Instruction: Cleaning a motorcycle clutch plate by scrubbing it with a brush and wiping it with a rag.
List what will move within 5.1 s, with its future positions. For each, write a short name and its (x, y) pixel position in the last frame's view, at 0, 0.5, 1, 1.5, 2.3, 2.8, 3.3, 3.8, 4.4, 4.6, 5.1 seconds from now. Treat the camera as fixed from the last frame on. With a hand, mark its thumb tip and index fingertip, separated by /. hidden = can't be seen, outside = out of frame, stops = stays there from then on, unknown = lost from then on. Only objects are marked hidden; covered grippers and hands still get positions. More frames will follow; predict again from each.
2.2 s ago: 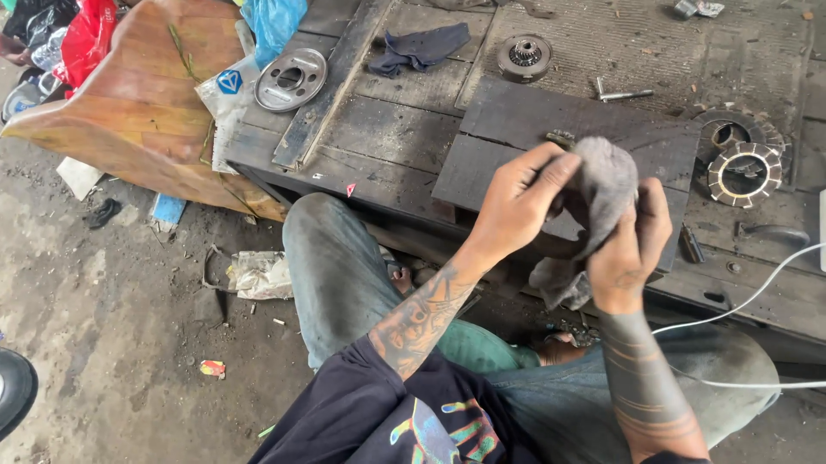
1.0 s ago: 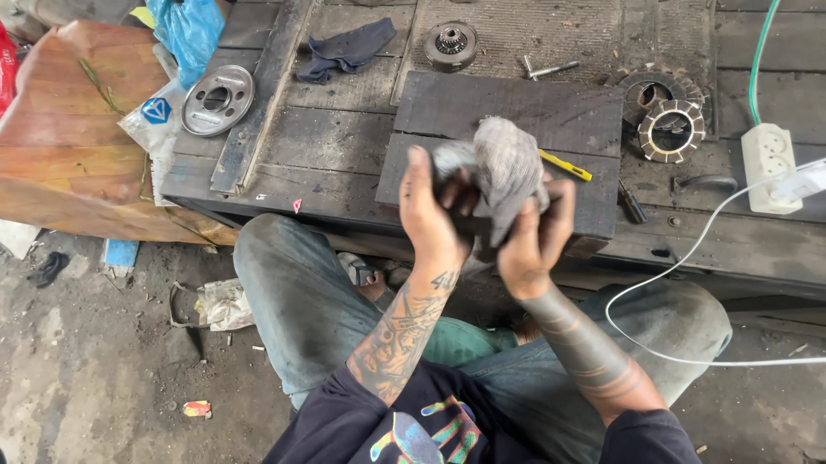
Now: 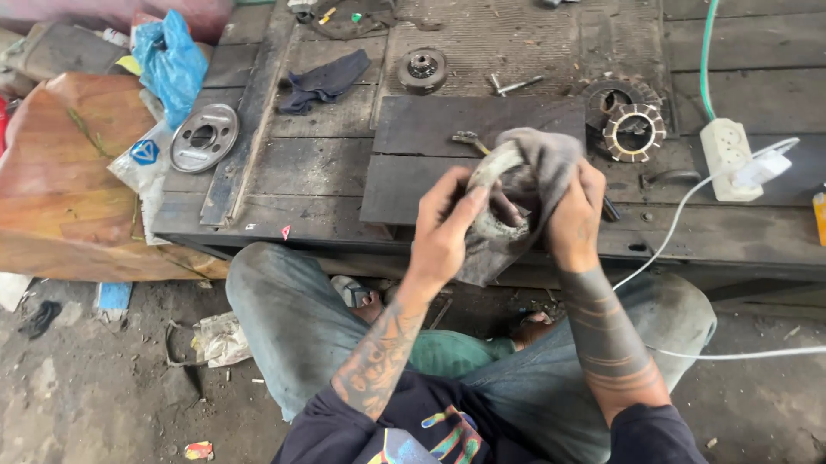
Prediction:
flat steel ring clutch plate: (503, 191) (485, 194) (499, 189) (403, 138) (455, 167) (446, 184) (439, 217) (464, 203) (459, 201) (448, 187) (471, 213)
grey rag: (545, 178) (510, 181) (536, 169) (495, 169) (502, 165) (483, 194) (479, 210) (504, 170) (492, 177) (504, 170) (499, 192)
left hand: (487, 184)/(503, 188) (441, 190)/(462, 199) (463, 195)/(483, 198) (345, 147)/(366, 157) (425, 151)/(444, 165) (411, 144)/(432, 153) (428, 173)/(442, 177) (425, 171)/(445, 191) (429, 167)/(441, 194) (394, 169)/(420, 190) (448, 161)/(458, 201)
right hand: (561, 156)/(539, 173) (533, 166)/(516, 175) (564, 153)/(538, 144) (488, 187)/(479, 171) (494, 170)/(493, 166) (488, 170)/(488, 195) (471, 191)/(488, 212) (497, 175)/(492, 187) (483, 180)/(481, 188) (492, 175)/(490, 172) (494, 180)/(497, 191)

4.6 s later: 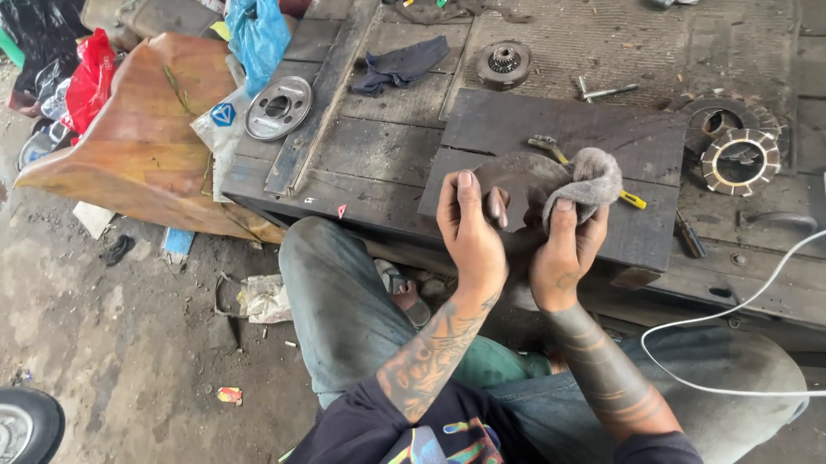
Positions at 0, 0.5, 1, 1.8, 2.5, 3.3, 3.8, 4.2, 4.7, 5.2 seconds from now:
flat steel ring clutch plate: (519, 200) (538, 231) (495, 190) (496, 181) (496, 189) (494, 214) (480, 192) (502, 223) (502, 211) (482, 183)
grey rag: (583, 191) (571, 212) (541, 200) (546, 199) (548, 203) (525, 212) (524, 202) (538, 201) (537, 202) (528, 196)
left hand: (465, 173)/(489, 199) (526, 174)/(528, 217) (455, 159)/(482, 181) (465, 164)/(486, 177) (447, 164)/(468, 194) (481, 183)/(488, 198) (432, 163)/(452, 177) (488, 173)/(497, 205) (491, 179)/(494, 199) (444, 161)/(464, 179)
right hand: (570, 194)/(567, 190) (568, 198)/(569, 210) (530, 211)/(533, 218) (536, 207)/(540, 217) (528, 207)/(527, 208) (523, 214)/(535, 227) (511, 200)/(505, 197) (524, 200)/(526, 206) (532, 198)/(540, 215) (517, 197)/(513, 195)

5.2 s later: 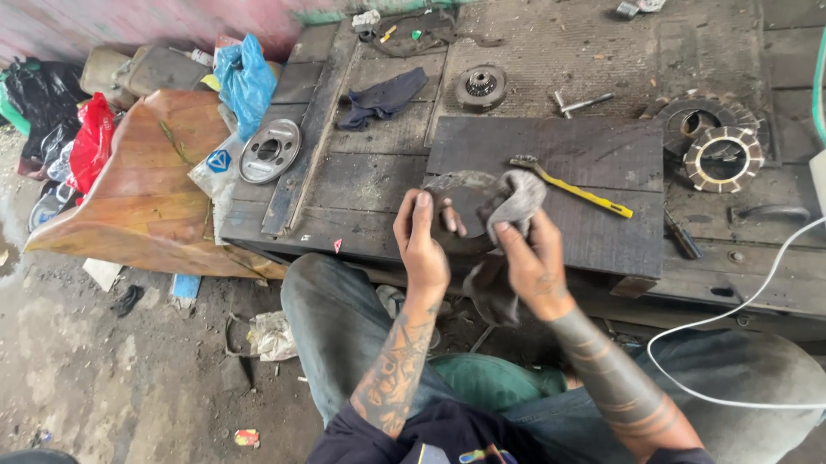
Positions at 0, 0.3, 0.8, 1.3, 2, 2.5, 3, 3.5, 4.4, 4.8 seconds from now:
flat steel ring clutch plate: (465, 211) (485, 241) (478, 245) (476, 217) (475, 216) (506, 210) (570, 197) (514, 234) (532, 281) (461, 326)
grey rag: (511, 219) (523, 224) (513, 235) (520, 238) (517, 248) (548, 238) (638, 199) (665, 199) (600, 214) (540, 243)
left hand: (425, 195)/(447, 209) (466, 205)/(479, 222) (457, 206)/(467, 227) (430, 200)/(450, 233) (427, 196)/(431, 194) (467, 217)/(479, 231) (524, 222)/(529, 249) (485, 242)/(480, 259) (521, 294)/(520, 291) (449, 312)/(449, 297)
right hand: (500, 221)/(497, 219) (513, 212)/(513, 226) (508, 232)/(514, 240) (501, 243)/(499, 244) (487, 270)/(484, 267) (539, 212)/(545, 254) (634, 188)/(620, 200) (695, 160)/(678, 165) (595, 212)/(590, 241) (563, 277)/(546, 259)

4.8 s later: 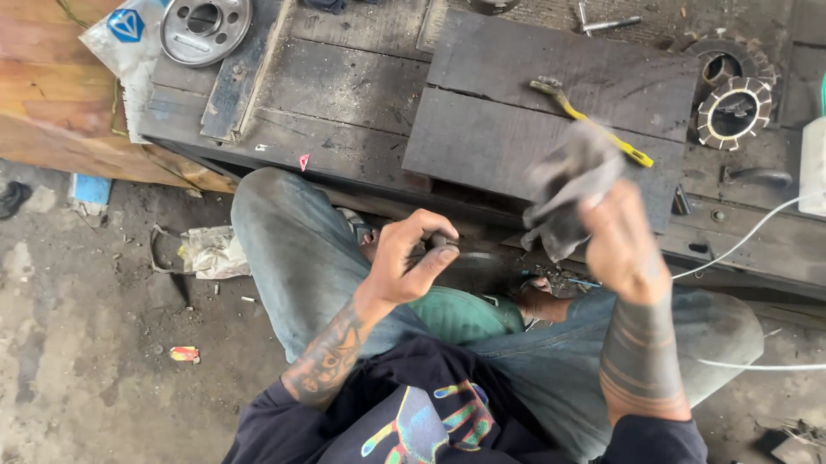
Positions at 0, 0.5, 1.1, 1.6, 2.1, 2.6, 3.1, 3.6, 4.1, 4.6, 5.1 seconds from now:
flat steel ring clutch plate: (471, 268) (443, 281) (514, 263) (538, 240) (560, 224) (560, 218) (539, 242) (568, 261) (580, 251) (566, 244) (558, 244)
grey rag: (570, 183) (491, 240) (438, 185) (430, 56) (394, 212) (341, 42) (408, 163) (347, 128) (294, 93) (348, 227) (337, 149)
left hand: (460, 253)/(458, 234) (437, 247)/(439, 236) (397, 183)/(401, 169) (428, 84)/(431, 54) (376, 218)/(394, 215) (336, 24)/(325, 17) (360, 183)/(386, 176) (299, 108)/(323, 99) (298, 126)/(302, 94) (296, 161)/(314, 159) (377, 163)/(375, 152)
right hand: (593, 225)/(570, 201) (467, 260)/(471, 237) (525, 284)/(505, 283) (552, 254)/(530, 252) (580, 232)/(557, 232) (578, 230)/(552, 234) (555, 252)/(532, 256) (586, 277)/(582, 269) (600, 264)/(591, 257) (584, 255)/(572, 254) (580, 259)/(549, 262)

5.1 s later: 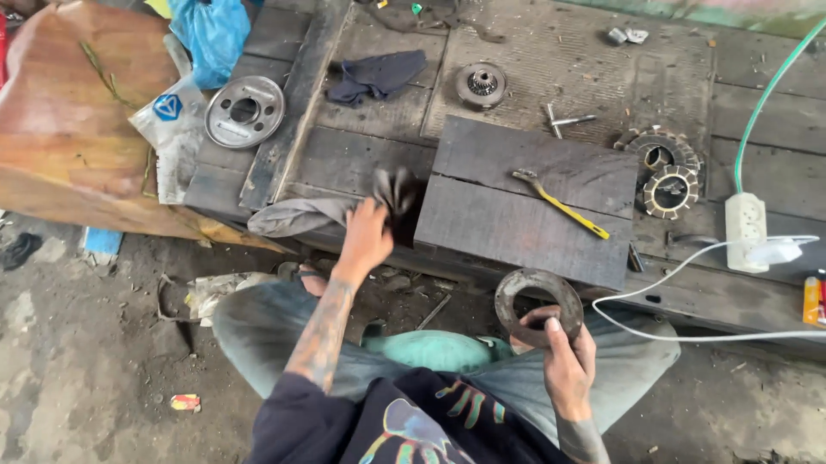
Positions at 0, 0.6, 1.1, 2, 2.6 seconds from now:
flat steel ring clutch plate: (538, 307) (516, 252) (406, 181) (356, 180) (360, 182)
grey rag: (346, 209) (398, 291) (408, 253) (498, 206) (500, 218)
left hand: (387, 228)/(385, 219) (402, 313)/(409, 306) (390, 201)/(401, 201) (343, 178)/(331, 168) (349, 177)/(341, 165)
right hand: (555, 319)/(532, 320) (553, 238)/(513, 262) (411, 246)/(426, 213) (570, 148)/(567, 138) (690, 206)/(700, 191)

